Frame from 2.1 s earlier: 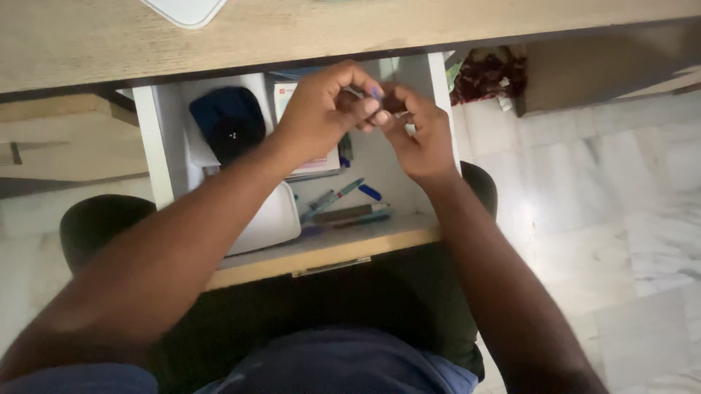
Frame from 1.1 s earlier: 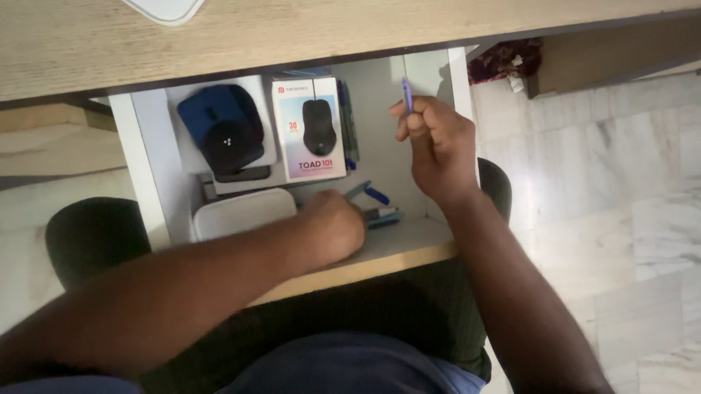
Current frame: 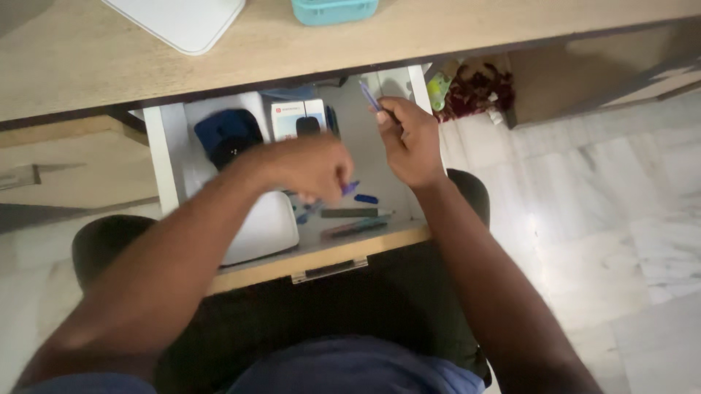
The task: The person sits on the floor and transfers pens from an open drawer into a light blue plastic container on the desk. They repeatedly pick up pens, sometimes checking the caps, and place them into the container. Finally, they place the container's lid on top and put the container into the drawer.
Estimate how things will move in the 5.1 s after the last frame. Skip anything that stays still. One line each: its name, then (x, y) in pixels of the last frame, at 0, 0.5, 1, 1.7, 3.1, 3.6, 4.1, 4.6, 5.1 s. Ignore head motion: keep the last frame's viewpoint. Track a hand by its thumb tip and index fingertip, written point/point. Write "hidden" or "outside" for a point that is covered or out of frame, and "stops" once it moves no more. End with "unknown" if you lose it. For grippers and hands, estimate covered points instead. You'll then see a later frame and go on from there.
purple pen: (376, 103) (373, 108) (368, 117) (365, 121) hidden hidden hidden hidden hidden
purple pen cap: (349, 188) (336, 82) (341, 100) (352, 113) hidden hidden hidden hidden hidden
clear blue pen cap: (316, 202) (316, 202) (316, 202) (316, 202) (316, 202) (316, 202) (316, 202) (319, 176) (321, 150)
left hand: (328, 200)/(331, 197) (326, 91)/(336, 79) (337, 102)/(346, 93) (344, 116)/(358, 108) unknown
right hand: (380, 111)/(377, 106) (382, 114)/(376, 111) (377, 120)/(370, 122) (376, 121)/(371, 126) (412, 90)/(406, 78) (392, 93)/(390, 81) (395, 92)/(390, 82) (367, 103)/(362, 104) (363, 152)/(355, 138)

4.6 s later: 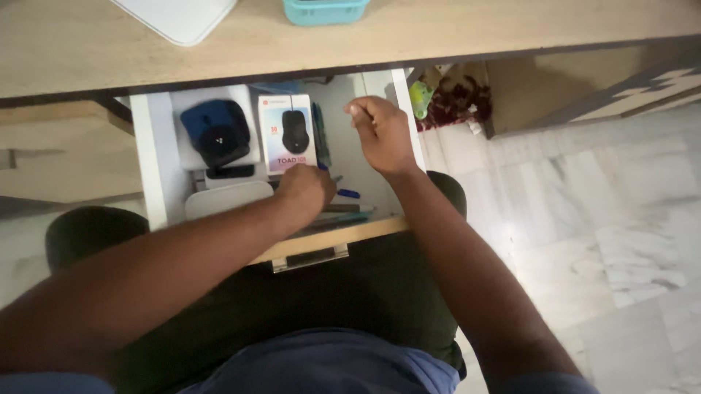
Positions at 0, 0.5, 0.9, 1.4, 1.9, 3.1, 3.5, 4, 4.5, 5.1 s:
dark blue ballpoint pen: hidden hidden (332, 140) (332, 140) (335, 134) (334, 135) (323, 91) outside hidden hidden
clear blue pen cap: (306, 173) (309, 149) (312, 130) (302, 121) (301, 116) (321, 132) hidden hidden hidden hidden
thin green pen: hidden hidden (336, 126) (357, 114) stops
left hand: (313, 194)/(315, 196) (313, 181)/(305, 171) (314, 138)/(303, 128) (304, 132)/(297, 125) (302, 126)/(309, 115) (328, 143)/(333, 131) (311, 96)/(316, 97) outside outside (318, 164)/(317, 164)
right hand: (353, 106)/(348, 107) (348, 155)/(340, 141) (346, 169)/(345, 162) (362, 159)/(363, 143) (351, 148)/(342, 130) (359, 146)/(343, 134) (345, 139)/(365, 91) (360, 143)/(365, 96) (364, 139)/(360, 101) (378, 124)/(363, 103)

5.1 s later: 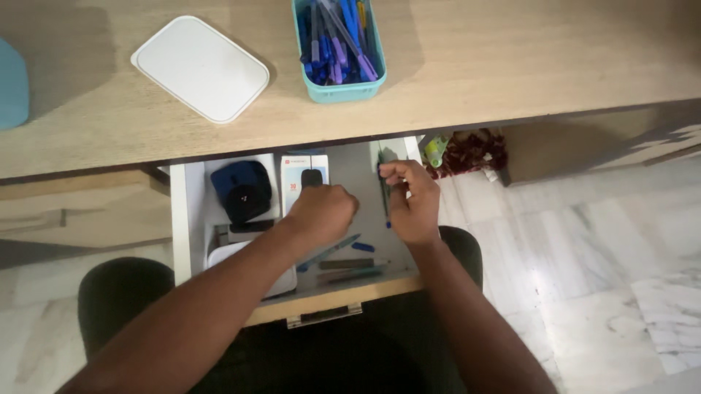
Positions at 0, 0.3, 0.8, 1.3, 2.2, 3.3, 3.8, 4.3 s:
pink and turquoise pen: (349, 275) (349, 275) (349, 275) (349, 275) (349, 275) (361, 200) (382, 182) (368, 184)
left hand: (340, 222)/(339, 221) (326, 244)/(323, 244) (313, 262)/(318, 261) (348, 268)/(353, 264) (334, 251)/(336, 247) (350, 216)/(350, 214) (343, 159)/(347, 140) (341, 160)/(347, 145)
right hand: (399, 187)/(383, 169) (394, 187)/(379, 180) (391, 186)/(376, 184) (410, 177)/(404, 171) (402, 182)/(396, 179) (404, 174)/(398, 161) (380, 181)/(372, 179) (368, 189)/(365, 180)

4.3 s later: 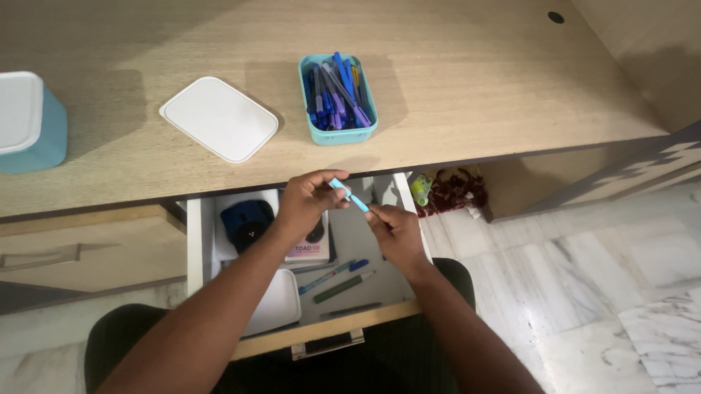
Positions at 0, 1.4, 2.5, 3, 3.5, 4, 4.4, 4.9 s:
pink and turquoise pen: (367, 211) (363, 83) (363, 90) stops
turquoise pen cap: (340, 188) hidden (369, 111) stops
blue pen cap: (358, 265) hidden hidden hidden (376, 242) (377, 236) hidden hidden
left hand: (342, 190)/(347, 177) (363, 105)/(367, 96) (361, 268)/(365, 264) (363, 260)/(383, 252) (365, 241)/(378, 239) (368, 242)/(379, 232) (338, 228)/(354, 225) (354, 252)/(351, 254)
right hand: (367, 215)/(364, 208) (427, 197)/(411, 189) (428, 193)/(410, 190) (439, 192)/(418, 189) (439, 193)/(418, 190) (436, 191)/(415, 191) (384, 208)/(380, 208) (396, 201)/(388, 202)

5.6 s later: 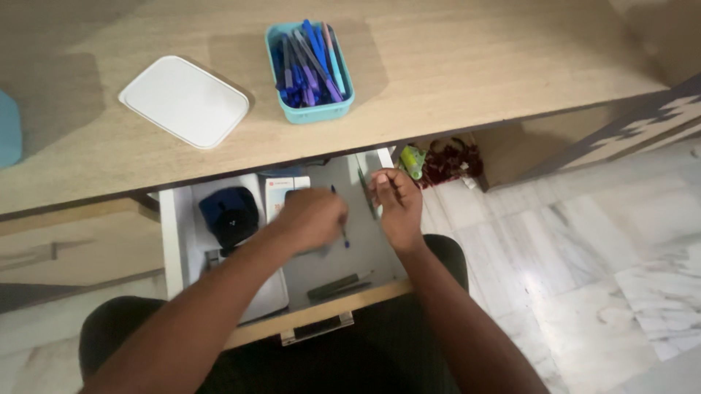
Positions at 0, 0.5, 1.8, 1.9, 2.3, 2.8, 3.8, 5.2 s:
light blue patterned pen: (328, 243) (298, 61) (298, 63) (298, 63) (298, 63) (298, 63) (298, 63) hidden
gray marker with white tip: (338, 285) (338, 285) (338, 285) (338, 285) (342, 255) (343, 240) (331, 217) hidden
clear ballpoint pen with blue ends: (341, 218) (341, 218) (341, 218) (341, 218) (341, 218) (341, 218) (336, 194) hidden
left hand: (337, 228)/(334, 227) (294, 65)/(294, 66) (334, 239)/(338, 232) (337, 257)/(337, 249) (350, 260)/(337, 254) (353, 251)/(347, 236) (338, 227)/(332, 221) (319, 24)/(304, 18)

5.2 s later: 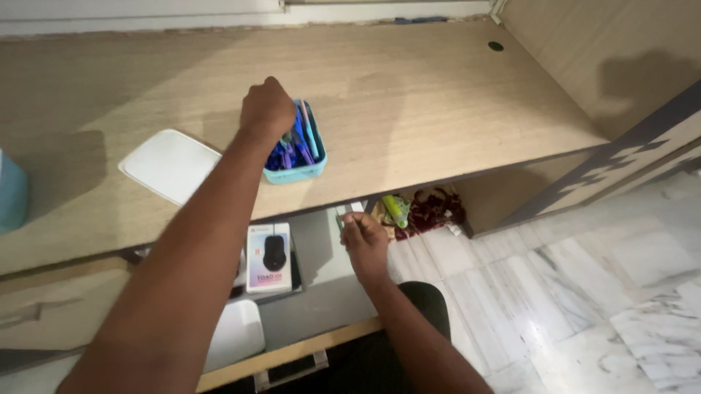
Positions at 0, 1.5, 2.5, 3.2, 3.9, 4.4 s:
thin green pen: hidden (335, 226) (322, 147) hidden hidden hidden
white plastic container lid: (175, 167) (175, 167) (175, 167) (175, 167) (202, 200) (276, 120)
left hand: (290, 97)/(277, 93) (342, 253)/(341, 252) (330, 186)/(329, 181) (270, 117)/(271, 115) (164, 211)/(170, 193) (233, 109)/(237, 98)
right hand: (347, 217)/(340, 219) (363, 210)/(353, 212) (363, 212)/(353, 215) (361, 213)/(353, 215) (344, 227)/(339, 226) (338, 126)/(333, 118)

